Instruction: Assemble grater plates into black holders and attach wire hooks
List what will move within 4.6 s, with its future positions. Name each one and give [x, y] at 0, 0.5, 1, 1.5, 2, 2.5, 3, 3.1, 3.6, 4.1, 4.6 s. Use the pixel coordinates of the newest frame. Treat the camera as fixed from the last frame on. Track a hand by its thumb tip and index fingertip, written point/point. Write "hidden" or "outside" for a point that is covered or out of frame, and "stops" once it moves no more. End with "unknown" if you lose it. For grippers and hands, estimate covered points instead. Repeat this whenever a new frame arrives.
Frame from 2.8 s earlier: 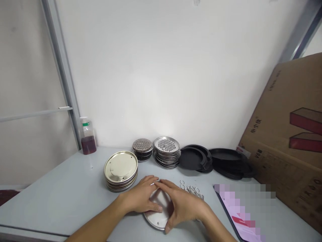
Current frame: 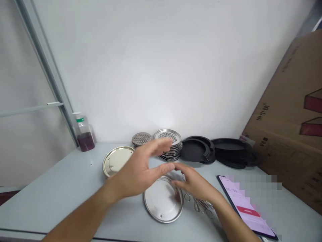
left hand: [169, 166]/[169, 143] [155, 179]/[162, 177] [161, 194]/[163, 170] [165, 212]/[166, 178] [159, 231]/[155, 178] stops
right hand: [175, 178]/[171, 162] [177, 189]/[172, 180] [172, 194]/[169, 167] [173, 211]/[170, 179] [179, 229]/[172, 177] [178, 227]/[172, 178] unknown

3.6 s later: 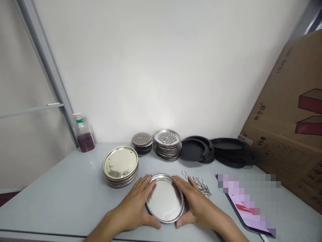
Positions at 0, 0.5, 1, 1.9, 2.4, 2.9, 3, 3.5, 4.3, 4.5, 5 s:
small toothed grater disc: [142, 139] [142, 139] [143, 138] [158, 166] [163, 185] [163, 193] [163, 193] [163, 195] [164, 198] stops
right hand: [177, 225]/[172, 177] [177, 226]/[171, 178] [179, 227]/[172, 178] [176, 215]/[177, 171] [182, 185]/[177, 171] [178, 193]/[172, 180] [178, 193]/[172, 180] [178, 196]/[172, 185] [178, 198]/[172, 185] [176, 201]/[172, 183] [174, 216]/[171, 179]

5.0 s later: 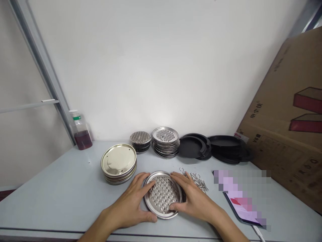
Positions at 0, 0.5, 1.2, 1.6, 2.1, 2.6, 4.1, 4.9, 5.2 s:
left hand: [154, 224]/[156, 181] [155, 225]/[153, 178] [156, 225]/[152, 181] [156, 223]/[154, 181] [156, 224]/[155, 182] [155, 225]/[155, 183] [168, 200]/[170, 174] [167, 200]/[170, 180] [167, 201]/[169, 177]
right hand: [171, 211]/[169, 176] [180, 186]/[174, 179] [180, 187]/[172, 184] [180, 188]/[172, 185] stops

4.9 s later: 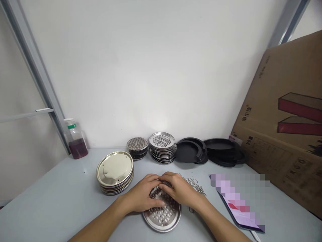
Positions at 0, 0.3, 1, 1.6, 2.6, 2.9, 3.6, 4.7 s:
perforated silver grater lid: [162, 141] [162, 141] [162, 140] [165, 143] [163, 183] [163, 187] [162, 200] [161, 203]
left hand: [165, 210]/[168, 187] [165, 211]/[167, 185] [164, 211]/[166, 184] [161, 196]/[159, 173] [148, 175]/[148, 170] [151, 197]/[148, 174] [148, 227]/[149, 187] [156, 234]/[158, 189]
right hand: [161, 185]/[157, 184] [168, 158]/[166, 151] [168, 148]/[169, 145] [177, 153]/[178, 150] [180, 191]/[177, 173] [179, 205]/[176, 173] [182, 225]/[175, 190] [176, 234]/[168, 187]

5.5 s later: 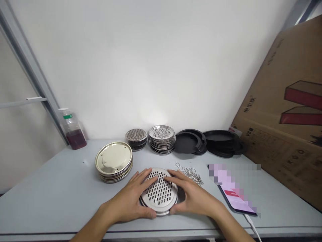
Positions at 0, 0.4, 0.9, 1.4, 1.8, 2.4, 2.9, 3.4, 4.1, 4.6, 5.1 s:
perforated silver grater lid: [159, 190] [159, 190] [158, 190] [158, 190] [158, 190] [158, 190] [158, 190] [158, 190] [158, 190] [164, 203] [160, 198]
black round holder: [189, 141] [189, 141] [189, 141] [189, 142] [187, 141] [190, 140] [192, 136] [161, 191] [155, 187] [152, 182] [151, 183]
left hand: [154, 220]/[157, 177] [154, 221]/[158, 180] [153, 219]/[157, 179] [152, 218]/[157, 179] [153, 220]/[157, 179] [153, 220]/[157, 179] [153, 220]/[154, 176] [152, 218]/[146, 162] [150, 220]/[152, 174] [151, 208]/[149, 172] unknown
right hand: [173, 218]/[165, 177] [173, 216]/[165, 182] [184, 149]/[182, 152] [184, 154]/[182, 150] [182, 152]/[181, 148] [189, 148]/[187, 146] [204, 146]/[202, 142] [173, 167]/[172, 168] [170, 167]/[167, 167] [174, 176]/[170, 177] [170, 177]/[171, 176]

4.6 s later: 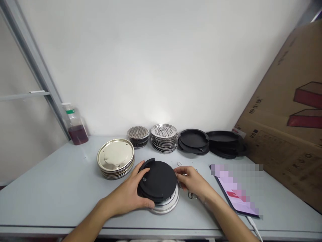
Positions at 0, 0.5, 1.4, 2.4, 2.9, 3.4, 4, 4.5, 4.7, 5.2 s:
perforated silver grater lid: [166, 202] [162, 197] [177, 176] [166, 183] [164, 182] [161, 182] stops
black round holder: [157, 180] [155, 181] [152, 183] [149, 188] stops
right hand: [176, 175]/[171, 176] [172, 175]/[172, 175] [189, 164]/[185, 157] [178, 210]/[171, 169] [176, 206]/[171, 169] [172, 206]/[168, 167] [173, 203]/[169, 167] [175, 199]/[170, 166] [173, 200]/[169, 166] [173, 203]/[169, 167]

